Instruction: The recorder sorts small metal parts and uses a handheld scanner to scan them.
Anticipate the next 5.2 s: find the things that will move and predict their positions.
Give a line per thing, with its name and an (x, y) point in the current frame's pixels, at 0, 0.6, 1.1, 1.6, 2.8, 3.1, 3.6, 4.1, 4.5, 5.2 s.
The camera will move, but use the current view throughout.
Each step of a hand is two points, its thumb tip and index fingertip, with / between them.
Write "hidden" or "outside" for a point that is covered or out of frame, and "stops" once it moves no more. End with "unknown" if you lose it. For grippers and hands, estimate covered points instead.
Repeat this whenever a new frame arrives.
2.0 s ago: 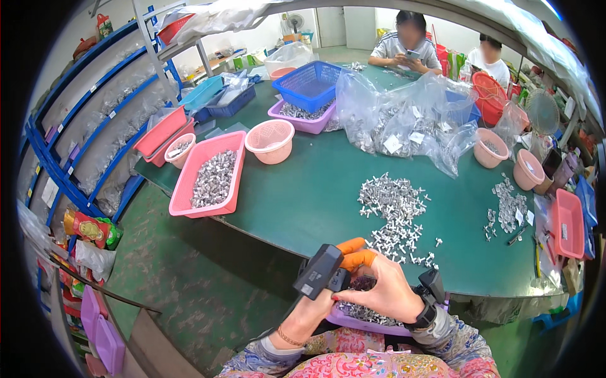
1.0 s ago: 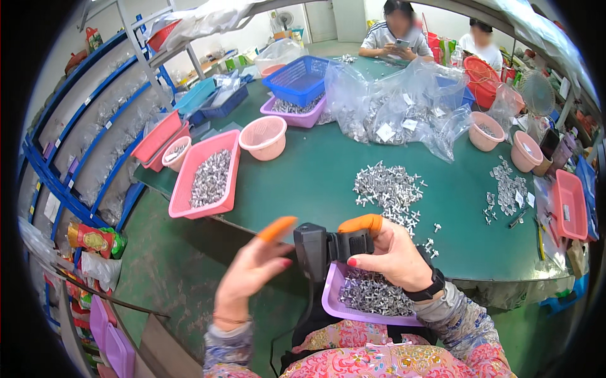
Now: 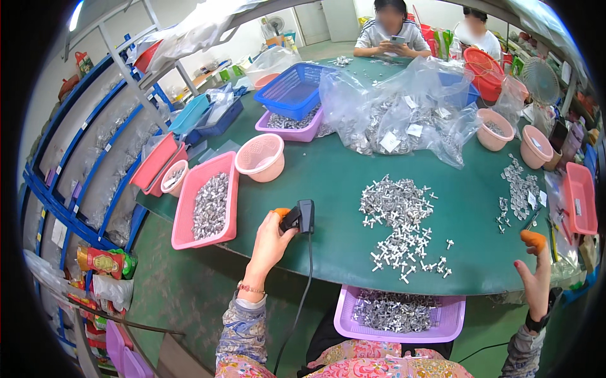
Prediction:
black scanner device with strap and cable: (506, 281) (545, 273) (546, 226) (555, 234) (535, 299) (525, 297) (525, 267) (524, 264) (526, 284) (508, 285)
left hand: (294, 230)/(288, 212) (279, 236)/(277, 206) (530, 245)/(530, 235) (543, 239)/(530, 245) (520, 286)/(536, 267) (501, 330)/(538, 280) (508, 296)/(548, 234) (509, 289)/(544, 224) (506, 312)/(552, 243) (496, 310)/(539, 246)
right hand: (517, 269)/(525, 236) (483, 260)/(486, 240) (497, 164)/(504, 154) (524, 146)/(524, 140) (420, 322)/(422, 316) (432, 281)/(433, 272) (482, 267)/(487, 238) (507, 255)/(497, 245) (492, 288)/(488, 285) (496, 323)/(489, 311)

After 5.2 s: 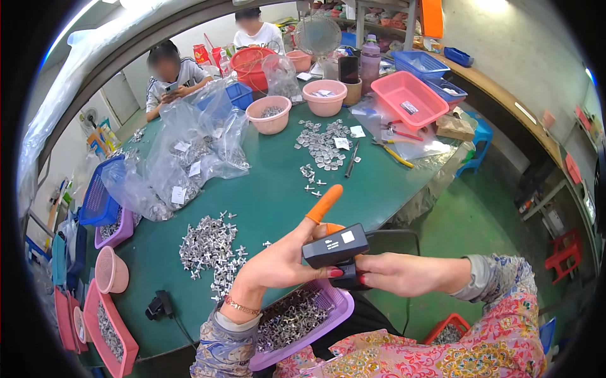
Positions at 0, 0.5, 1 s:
black scanner device with strap and cable: (335, 247) (349, 258) (335, 283)
left hand: (340, 277)/(340, 190) (330, 278)/(338, 196) (315, 293)/(314, 217)
right hand: (359, 283)/(343, 277) (408, 207)/(395, 186) (341, 273)/(314, 259)

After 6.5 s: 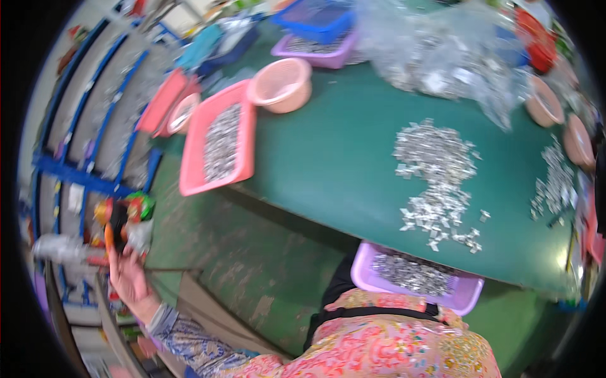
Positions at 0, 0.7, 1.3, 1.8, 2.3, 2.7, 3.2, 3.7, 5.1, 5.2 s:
black scanner device with strap and cable: (118, 219) (153, 196) (259, 199) (303, 182) (309, 196) (331, 239) (299, 226) (293, 219) hidden hidden
black scanner device with strap and cable: hidden hidden hidden (539, 194) (510, 225) stops
left hand: (108, 251)/(109, 234) (167, 218)/(170, 204) (264, 231)/(276, 216) (300, 212)/(318, 201) (303, 230)/(320, 219) (302, 275)/(323, 266) (305, 347)/(310, 342) (317, 325)/(327, 318) (322, 276)/(331, 267) (312, 304)/(318, 296)

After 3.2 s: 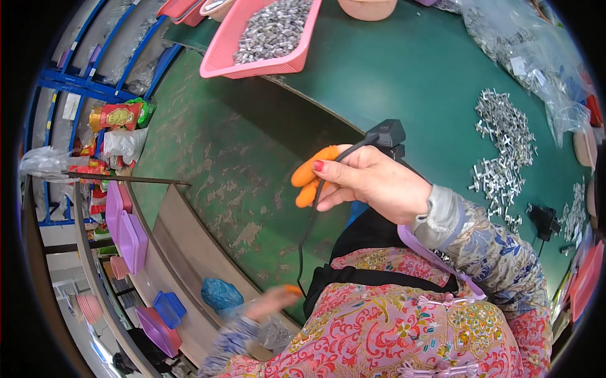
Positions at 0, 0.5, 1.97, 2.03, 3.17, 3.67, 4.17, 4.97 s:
black scanner device with strap and cable: (386, 135) (383, 122) hidden hidden hidden hidden hidden (427, 49)
left hand: (293, 293)/(298, 288) (314, 270)/(324, 264) (348, 214)/(356, 206) (324, 245)/(332, 237) (239, 277)/(254, 262) (353, 288)/(351, 247) (342, 273)/(365, 251) (343, 191)/(347, 173)

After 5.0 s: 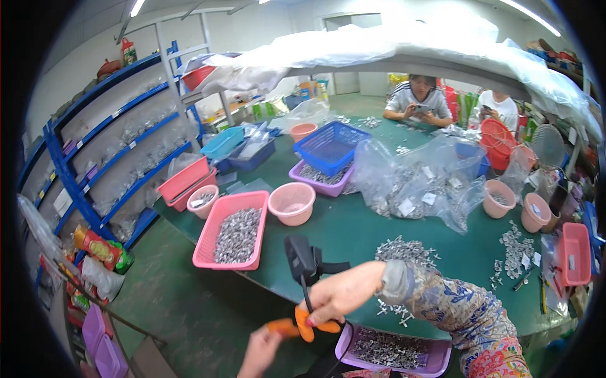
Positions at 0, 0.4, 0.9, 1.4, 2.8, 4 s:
black scanner device with strap and cable: (301, 257) (329, 261) (354, 254) (370, 238) (329, 222) (332, 215)
left hand: (290, 336)/(292, 327) (316, 277)/(313, 242) (354, 263)/(353, 233) (355, 250)/(341, 213) (337, 240)/(339, 231) (346, 232)/(353, 225)
right hand: (308, 323)/(309, 331) (329, 318)/(333, 317) (345, 315)/(350, 317) (365, 253)/(366, 228) (349, 242)/(348, 212) (346, 227)/(352, 217)

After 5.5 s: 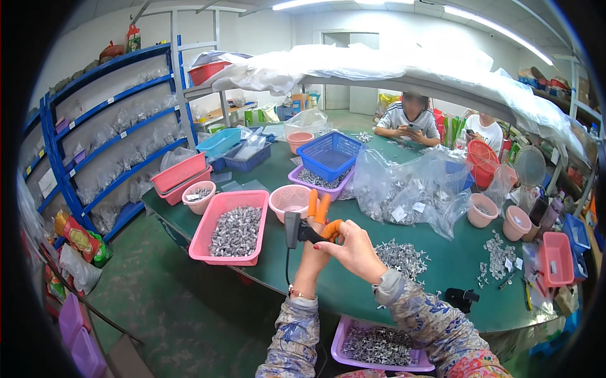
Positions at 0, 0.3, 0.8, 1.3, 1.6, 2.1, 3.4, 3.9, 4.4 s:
black scanner device with strap and cable: (294, 230) (295, 237) (294, 269) (312, 267) (309, 275) (316, 282) (307, 306) (404, 302) (424, 279)
black scanner device with strap and cable: (461, 299) (461, 299) (461, 299) (461, 299) (461, 299) (461, 299) (461, 299) (468, 301) (481, 288)
left hand: (336, 232)/(331, 207) (321, 222)/(315, 200) (338, 198)/(324, 185) (340, 248)/(358, 236) (361, 242)/(373, 238) (359, 238)/(359, 231) (384, 280)/(390, 272) (457, 307)/(466, 291) (480, 289)/(479, 280)
right hand: (320, 246)/(330, 234) (324, 249)/(330, 244) (311, 286)/(321, 272) (335, 280)/(336, 258) (345, 287)/(340, 273) (377, 285)/(362, 273) (461, 276)/(464, 250) (468, 328)/(472, 317) (465, 313)/(470, 299)

